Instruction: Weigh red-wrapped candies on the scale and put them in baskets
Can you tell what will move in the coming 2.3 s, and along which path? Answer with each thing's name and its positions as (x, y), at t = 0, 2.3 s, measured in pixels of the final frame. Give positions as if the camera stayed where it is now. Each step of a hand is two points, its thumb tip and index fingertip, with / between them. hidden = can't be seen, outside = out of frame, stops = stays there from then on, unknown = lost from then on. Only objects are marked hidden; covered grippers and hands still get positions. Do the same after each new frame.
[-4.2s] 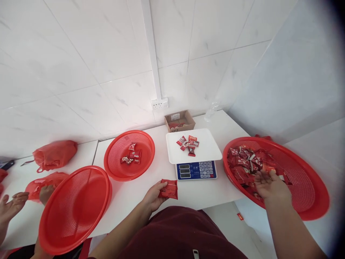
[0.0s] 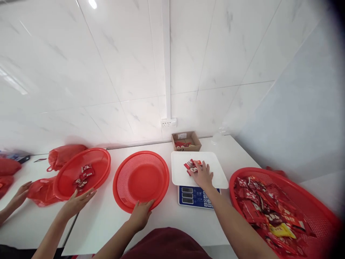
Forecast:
small batch of red-wrapped candies: (192, 166) (136, 183)
round red plastic basket: (141, 181) (135, 173)
left hand: (149, 212)/(154, 200) (161, 204)/(164, 193)
right hand: (190, 169)/(195, 162) (256, 177)/(242, 182)

